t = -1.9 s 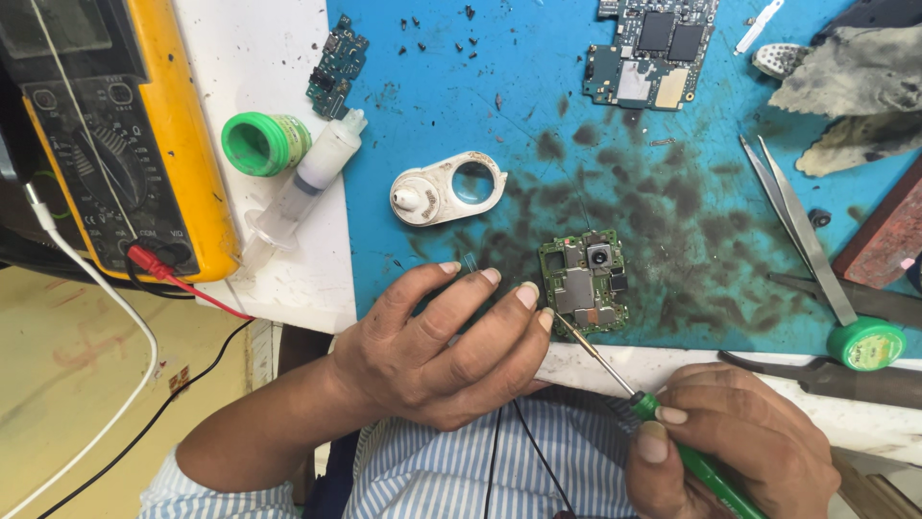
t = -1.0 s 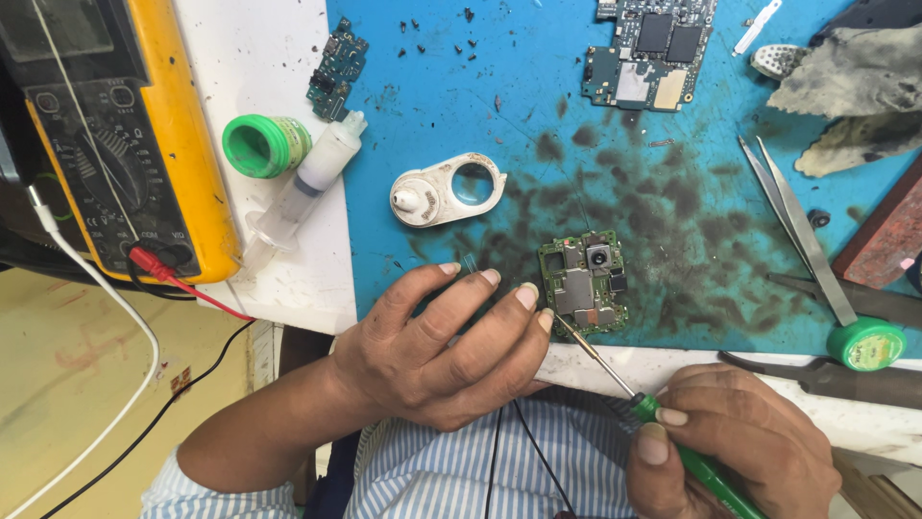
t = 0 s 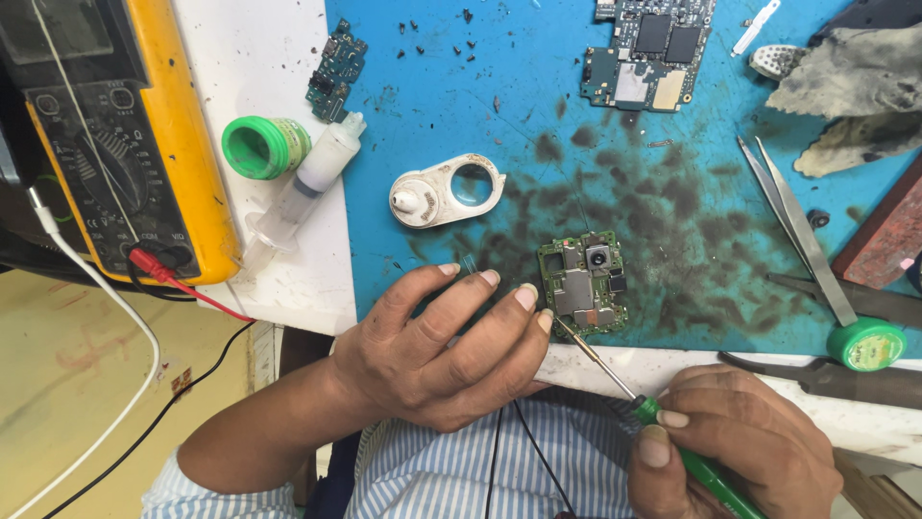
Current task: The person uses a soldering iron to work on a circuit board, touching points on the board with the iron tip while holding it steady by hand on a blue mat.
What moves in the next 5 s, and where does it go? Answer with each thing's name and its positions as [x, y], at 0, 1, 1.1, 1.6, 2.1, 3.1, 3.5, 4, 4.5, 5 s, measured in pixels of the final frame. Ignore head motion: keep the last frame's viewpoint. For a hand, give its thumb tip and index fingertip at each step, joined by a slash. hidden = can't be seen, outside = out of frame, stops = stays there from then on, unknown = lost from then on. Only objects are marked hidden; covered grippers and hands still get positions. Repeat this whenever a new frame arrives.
green-handled soldering iron: [660, 424] [659, 421] [659, 421] [660, 421] [660, 422] [659, 422] [689, 409] [642, 382] [654, 356] hidden
green circuit board with camera module: [583, 284] [583, 283] [583, 283] [584, 283] [584, 284] [583, 283] [586, 285] [512, 281] [514, 248] [548, 232]
left hand: [543, 370]/[535, 321] [542, 368]/[535, 323] [542, 369]/[534, 321] [541, 368]/[534, 322] [543, 371]/[535, 322] [544, 371]/[535, 321] [548, 371]/[536, 321] [500, 371]/[491, 313] [517, 324]/[513, 255] [528, 318]/[526, 260]
right hand: [649, 409]/[687, 410] [645, 410]/[686, 410] [647, 410]/[685, 410] [647, 410]/[689, 409] [648, 409]/[686, 407] [646, 413]/[687, 413] [656, 410]/[712, 401] [620, 365]/[649, 353] [628, 340]/[636, 318] unknown

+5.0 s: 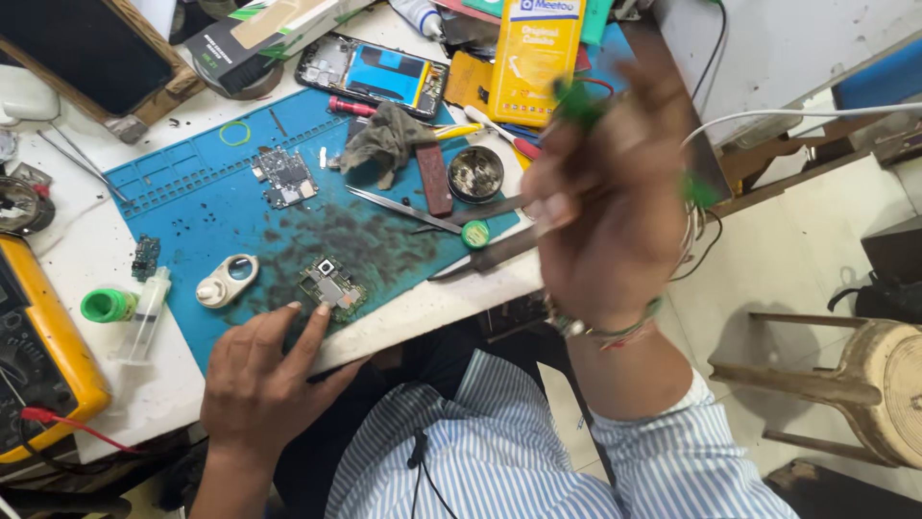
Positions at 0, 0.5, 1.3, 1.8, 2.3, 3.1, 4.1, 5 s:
green-handled soldering iron: [598, 118] [553, 263] [531, 282] [511, 292] [461, 308] [451, 306] [464, 299] [453, 312]
green circuit board with camera module: [333, 287] [389, 255] [349, 307] [340, 298] [348, 289] stops
left hand: [354, 353]/[323, 309] [369, 330]/[393, 252] [374, 340]/[305, 296] [377, 330]/[343, 265] [369, 318]/[347, 278] [369, 305]/[345, 271] [372, 307]/[347, 272] [371, 312]/[347, 280]
right hand: [605, 148]/[592, 100] [534, 265]/[541, 238] [518, 279]/[530, 261] [496, 287]/[510, 268] [453, 311]/[464, 287] [445, 310]/[458, 289] [461, 306]/[470, 282] [448, 315]/[461, 297]

